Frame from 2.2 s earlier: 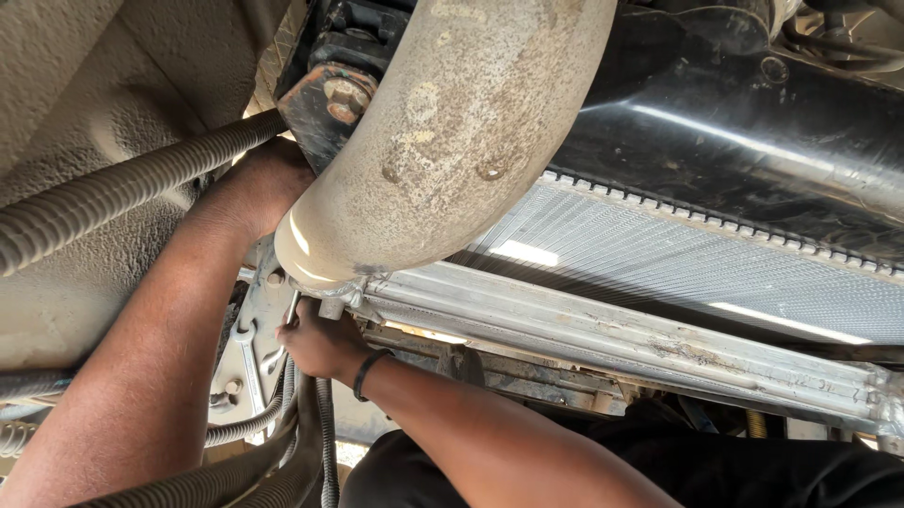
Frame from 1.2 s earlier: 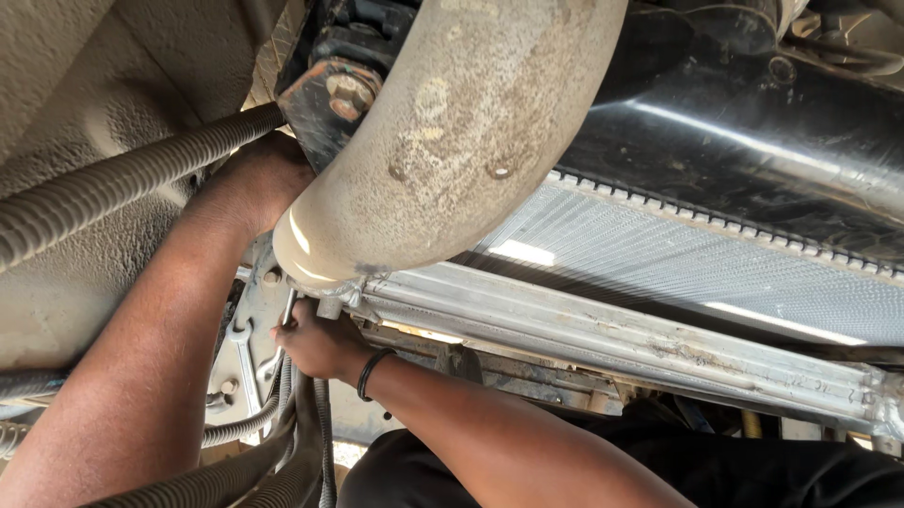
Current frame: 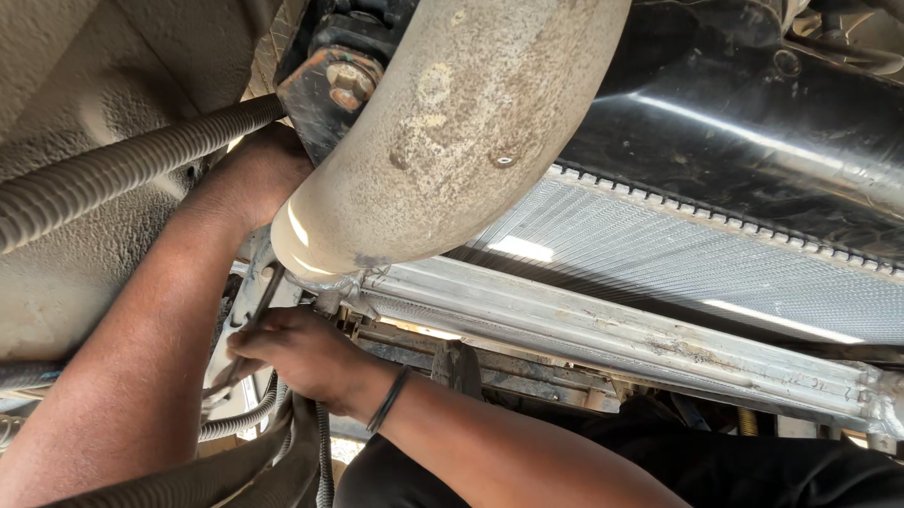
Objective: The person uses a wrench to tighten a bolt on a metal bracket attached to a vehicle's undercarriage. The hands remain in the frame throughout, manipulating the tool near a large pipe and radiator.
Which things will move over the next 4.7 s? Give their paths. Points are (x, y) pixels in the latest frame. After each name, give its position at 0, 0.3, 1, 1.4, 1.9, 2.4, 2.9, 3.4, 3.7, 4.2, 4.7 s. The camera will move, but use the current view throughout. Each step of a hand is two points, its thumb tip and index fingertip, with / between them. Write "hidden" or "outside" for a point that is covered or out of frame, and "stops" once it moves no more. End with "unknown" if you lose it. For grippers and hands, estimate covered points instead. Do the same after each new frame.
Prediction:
long offset ring wrench: (249, 330) (285, 318) (244, 328) (274, 320) (258, 331) (261, 330) (289, 318) (262, 335) (260, 331) (281, 320) (252, 326)
right hand: (234, 340)/(233, 355) (271, 323)/(296, 320) (238, 339)/(239, 356) (268, 331)/(284, 327) (243, 342)/(244, 351) (249, 339)/(260, 347) (278, 333)/(288, 327) (244, 346)/(251, 362) (239, 338)/(248, 356) (271, 334)/(280, 327) (236, 331)/(238, 356)

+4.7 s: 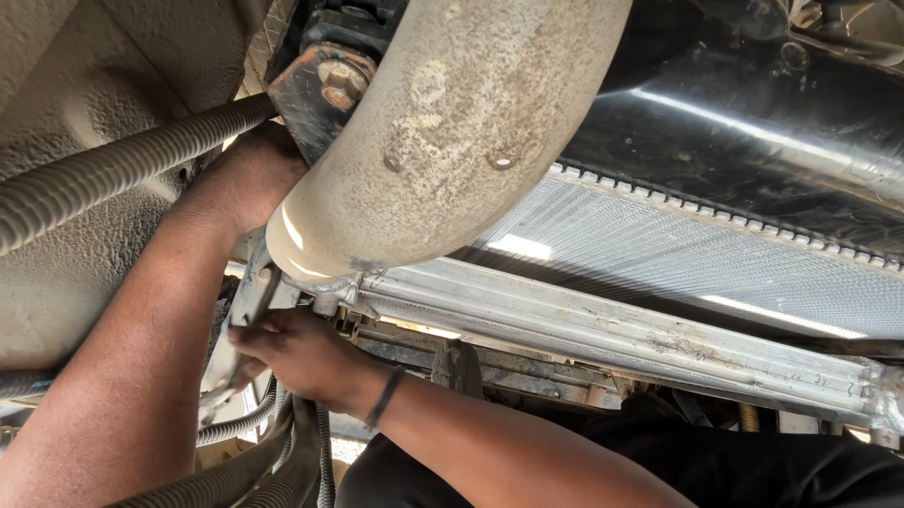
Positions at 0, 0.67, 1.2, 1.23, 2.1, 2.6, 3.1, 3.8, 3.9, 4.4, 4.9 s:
long offset ring wrench: (250, 327) (267, 334) (279, 318) (279, 318) (281, 317) (256, 332) (277, 317) (257, 332) (260, 331) (252, 328) (275, 323)
left hand: (337, 163)/(318, 151) (332, 162)/(311, 155) (339, 165)/(319, 158) (338, 164)/(316, 159) (337, 163)/(322, 155) (335, 167)/(316, 157) (334, 164)/(319, 156) (334, 164)/(312, 165) (327, 166)/(302, 168) (307, 155)/(325, 159) (312, 142)/(322, 132)
right hand: (234, 333)/(237, 358) (249, 347)/(258, 352) (269, 333)/(281, 320) (270, 335)/(281, 321) (263, 329)/(273, 327) (243, 334)/(239, 354) (266, 317)/(292, 305) (243, 331)/(237, 357) (243, 329)/(237, 354) (237, 323)/(238, 343) (262, 318)/(277, 328)

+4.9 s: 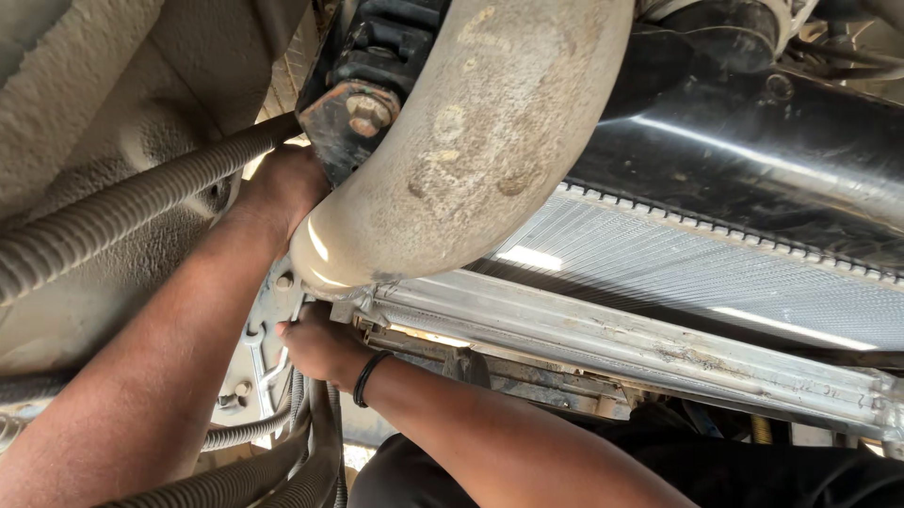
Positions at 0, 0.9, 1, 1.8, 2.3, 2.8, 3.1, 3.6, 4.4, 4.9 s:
long offset ring wrench: (290, 330) (290, 340) (295, 323) (294, 325) (262, 331) (287, 327) (261, 334) (291, 329) (287, 327) (257, 335)
left hand: (328, 156)/(337, 146) (324, 171)/(329, 161) (325, 159)/(330, 150) (328, 173)/(328, 171) (328, 183)/(323, 183) (329, 175)/(326, 174) (324, 183)/(318, 182) unknown
right hand: (278, 326)/(292, 335) (268, 331)/(277, 337) (286, 327)/(305, 326) (283, 327)/(300, 330) (245, 332)/(243, 356) (277, 329)/(302, 324) (246, 335)/(246, 365) (279, 329)/(303, 321) (276, 337)/(292, 318) (241, 342)/(244, 369)

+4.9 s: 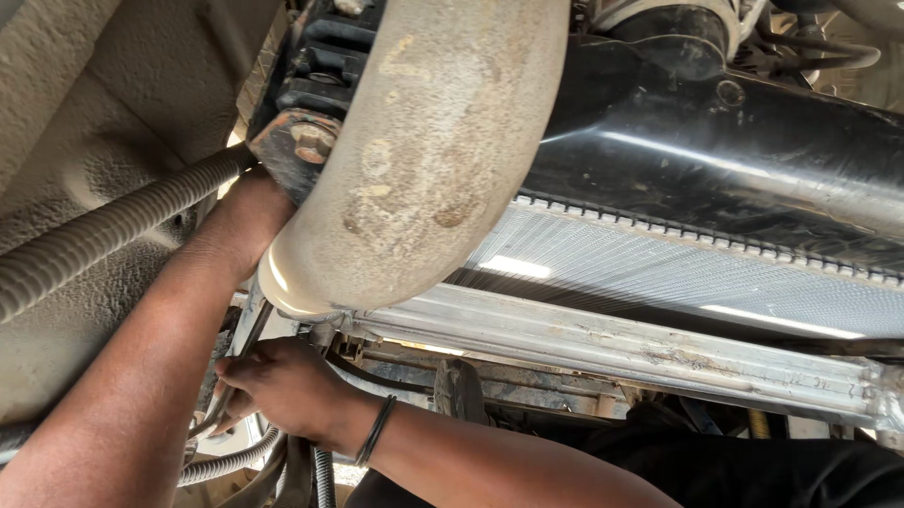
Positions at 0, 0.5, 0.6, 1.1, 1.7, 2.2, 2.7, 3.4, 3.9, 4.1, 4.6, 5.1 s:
long offset ring wrench: (243, 358) (265, 361) (256, 363) (280, 350) (248, 359) (273, 352) (256, 377) (257, 380) (254, 379) (242, 373) (253, 366) (282, 348)
right hand: (226, 367)/(231, 394) (257, 370)/(271, 364) (242, 369)/(262, 387) (277, 362)/(286, 340) (228, 361)/(235, 386) (264, 357)/(290, 327) (241, 373)/(247, 380) (266, 335)/(247, 374) (253, 357)/(241, 383) (236, 358)/(225, 381) (235, 370)/(250, 390) (274, 352)/(294, 334)

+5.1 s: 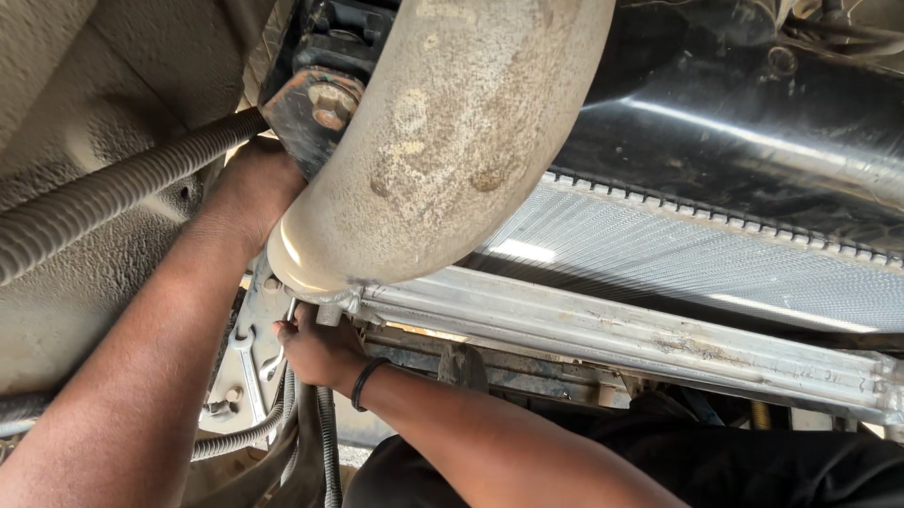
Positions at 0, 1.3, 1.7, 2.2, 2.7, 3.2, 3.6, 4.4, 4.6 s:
long offset ring wrench: (285, 330) (259, 344) (271, 346) (259, 345) (278, 333) (252, 347) (251, 346) (258, 348) (245, 339)
left hand: (313, 185)/(308, 175) (319, 176)/(308, 165) (313, 178)/(307, 161) (310, 180)/(307, 158) (317, 175)/(314, 155) (313, 183)/(305, 168) (304, 181)/(307, 161) (311, 167)/(315, 179) (315, 174)/(316, 181)
right hand: (278, 333)/(298, 317) (242, 348)/(256, 370) (262, 335)/(282, 351) (247, 351)/(253, 359) (261, 319)/(272, 320) (233, 351)/(239, 374) (247, 354)/(259, 363) (239, 343)/(239, 359) (232, 336)/(226, 355)

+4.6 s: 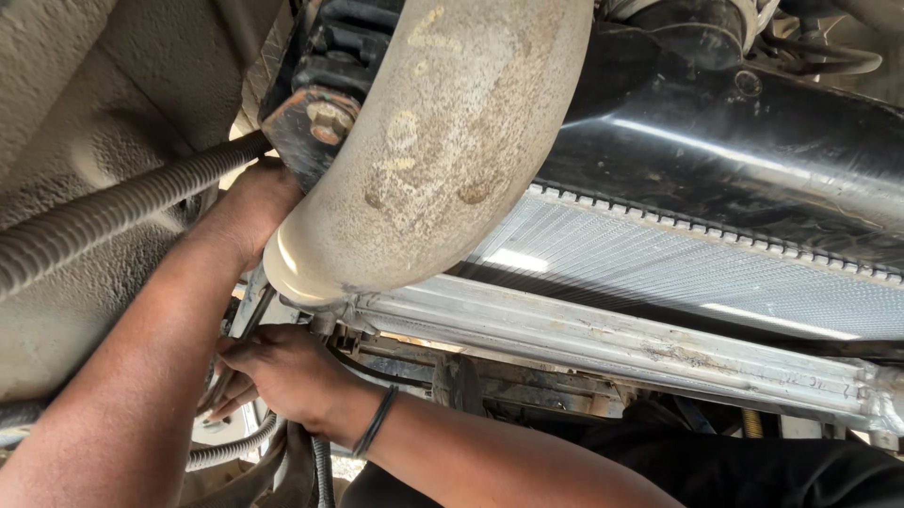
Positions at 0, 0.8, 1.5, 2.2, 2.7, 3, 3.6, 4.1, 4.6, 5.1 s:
long offset ring wrench: (239, 349) (245, 352) (254, 355) (250, 350) (263, 353) (255, 347) (250, 350) (274, 341) (253, 353) (277, 341)
left hand: (311, 185)/(312, 192) (311, 194)/(309, 177) (315, 195)/(313, 178) (314, 181)/(309, 176) (313, 190)/(313, 172) (309, 192)/(308, 169) (310, 188)/(310, 178) (321, 183)/(314, 163) (311, 196)/(313, 178) (317, 191)/(313, 167)
right hand: (226, 346)/(219, 365) (224, 355)/(239, 384) (240, 360)/(257, 374) (237, 359)/(254, 360) (248, 345)/(272, 346) (241, 364)/(260, 355) (228, 352)/(237, 386) (259, 354)/(276, 349) (236, 361)/(240, 376) (268, 345)/(297, 321)

